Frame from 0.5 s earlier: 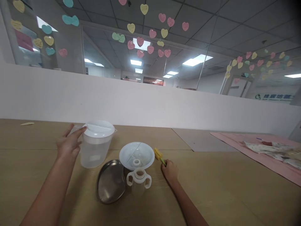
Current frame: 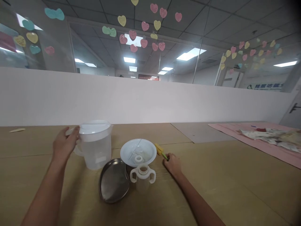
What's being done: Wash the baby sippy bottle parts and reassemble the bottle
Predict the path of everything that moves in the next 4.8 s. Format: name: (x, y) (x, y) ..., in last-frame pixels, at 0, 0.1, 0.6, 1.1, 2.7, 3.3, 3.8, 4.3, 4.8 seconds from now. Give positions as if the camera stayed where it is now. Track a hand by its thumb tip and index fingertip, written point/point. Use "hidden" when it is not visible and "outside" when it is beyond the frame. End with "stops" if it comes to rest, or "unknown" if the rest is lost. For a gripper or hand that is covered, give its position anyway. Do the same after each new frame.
yellow sponge brush with green handle: (160, 150) (159, 150) (162, 137) (154, 139) (146, 151) (150, 145) (150, 145) (148, 146) (150, 152)
clear dome bottle cap: (139, 151) (139, 151) hidden hidden hidden hidden (138, 148) (145, 144) (147, 148)
clear straw with disc and white weight: hidden hidden hidden (139, 151) hidden (103, 182) stops
left hand: (81, 129)/(67, 127) (81, 126)/(59, 121) (143, 157)/(148, 157) (141, 152)/(142, 153) (122, 155)/(121, 156) (141, 152)/(143, 149) (139, 154)/(139, 145) (139, 141)/(143, 138) (148, 145)/(148, 145)
right hand: (167, 160)/(166, 159) (167, 160)/(166, 158) (167, 150)/(166, 146) (163, 152)/(160, 153) (162, 160)/(159, 157) (165, 155)/(161, 153) (164, 155)/(161, 154) (160, 156)/(160, 156) (154, 158)/(156, 160)

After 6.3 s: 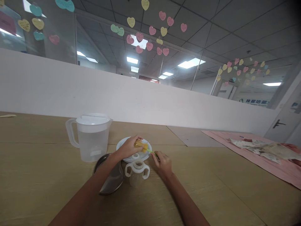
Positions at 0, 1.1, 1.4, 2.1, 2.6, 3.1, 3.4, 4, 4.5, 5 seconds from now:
yellow sponge brush with green handle: (142, 146) (150, 149) (151, 142) (148, 143) (150, 141) (150, 141) (148, 144) (147, 145) (146, 147) (147, 148)
clear dome bottle cap: (141, 145) (147, 148) (125, 142) (111, 168) stops
clear silicone nipple: hidden hidden hidden (142, 152) (141, 150) (139, 147) (138, 139) (140, 140) (140, 142) (140, 145)
left hand: (142, 146)/(143, 140) (152, 155)/(158, 145) (128, 147)/(132, 135) (122, 157)/(121, 153) (142, 152)/(146, 150) (137, 152)/(141, 147) (137, 142)/(137, 133) (139, 140)/(139, 132) (140, 141)/(140, 135) (139, 143)/(140, 138)
right hand: (153, 155)/(154, 156) (154, 157)/(153, 161) (156, 153)/(156, 158) (155, 154)/(157, 159) (157, 152)/(158, 158) (156, 152)/(157, 158) (154, 153)/(156, 159) (154, 154)/(157, 160) stops

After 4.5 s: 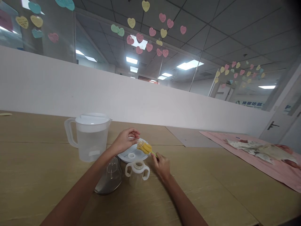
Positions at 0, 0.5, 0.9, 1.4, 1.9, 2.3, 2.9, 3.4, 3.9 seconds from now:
white screw collar ring: (132, 156) (132, 156) (132, 156) (132, 156) (132, 156) (132, 156) (132, 156) (135, 155) (140, 145)
clear silicone nipple: (139, 142) (139, 145) (140, 145) (140, 145) (139, 145) (118, 154) (113, 169) (113, 173) (112, 177)
left hand: (139, 141)/(139, 135) (138, 143)/(139, 138) (140, 143)/(140, 139) (140, 144)/(140, 141) (140, 145)/(141, 143) (122, 150)/(123, 144) (117, 168)/(119, 161) (136, 154)/(132, 159) (142, 149)/(140, 142)

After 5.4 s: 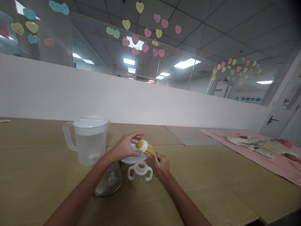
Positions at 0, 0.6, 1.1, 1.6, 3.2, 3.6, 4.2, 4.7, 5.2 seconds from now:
yellow sponge brush with green handle: (147, 149) (152, 142) (151, 143) (152, 140) (156, 150) (153, 151) stops
clear sippy bottle with white handles: (140, 173) (140, 173) (140, 173) (142, 178) (138, 146) (144, 176) (140, 174) stops
white screw collar ring: (142, 146) (125, 147) (110, 181) stops
clear straw with disc and white weight: (97, 177) (97, 177) (97, 177) (97, 177) (97, 177) (97, 177) (101, 168) (104, 161) (130, 134)
thin wire straw brush: hidden (135, 151) (135, 151) (135, 151) (135, 151) (135, 151) (130, 155) (143, 129) (149, 120)
left hand: (140, 153)/(145, 136) (127, 151)/(129, 142) (123, 171)/(120, 166) (147, 185)/(149, 171) (144, 152)/(143, 139) (152, 182)/(152, 161) unknown
right hand: (153, 154)/(155, 162) (157, 152)/(158, 160) (157, 152)/(158, 160) (160, 152)/(159, 155) (165, 157)/(166, 160) (161, 151)/(161, 155) (133, 150)/(134, 152) (142, 133)/(141, 128) (145, 122)/(146, 124)

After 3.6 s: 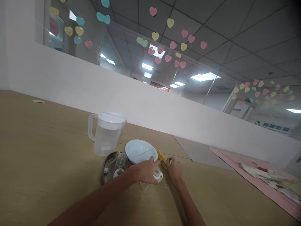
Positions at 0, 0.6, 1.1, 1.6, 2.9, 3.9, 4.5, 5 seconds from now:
clear straw with disc and white weight: (107, 169) (112, 160) (115, 154) (145, 135) (151, 144) (153, 141) (149, 137) (151, 139)
thin wire straw brush: (142, 153) (138, 155) (157, 133) (175, 126) (170, 138) (168, 138) (162, 136) (170, 134)
right hand: (168, 159)/(168, 163) (142, 151)/(142, 153) (154, 136)/(154, 131) (164, 127)/(164, 129) (168, 129)/(160, 135) (164, 131)/(159, 138) (158, 132)/(158, 143) (166, 130)/(164, 139)

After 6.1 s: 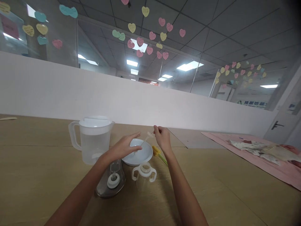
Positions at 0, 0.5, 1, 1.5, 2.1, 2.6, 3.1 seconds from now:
clear straw with disc and white weight: (144, 141) (142, 137) (132, 135) (135, 144) (137, 149) (142, 137) (152, 143)
thin wire straw brush: (153, 132) (152, 132) (177, 136) (142, 149) (137, 154) (137, 154) hidden
left hand: (142, 146)/(142, 133) (142, 139)/(142, 145) (132, 136)/(132, 142) (133, 145)/(135, 147) (136, 150)/(136, 153) (143, 138)/(146, 139) (150, 148)/(150, 154)
right hand: (155, 125)/(154, 134) (152, 126)/(151, 135) (169, 134)/(166, 139) (157, 138)/(157, 139) (147, 144)/(147, 146) (142, 138)/(140, 136) (151, 149)/(148, 147)

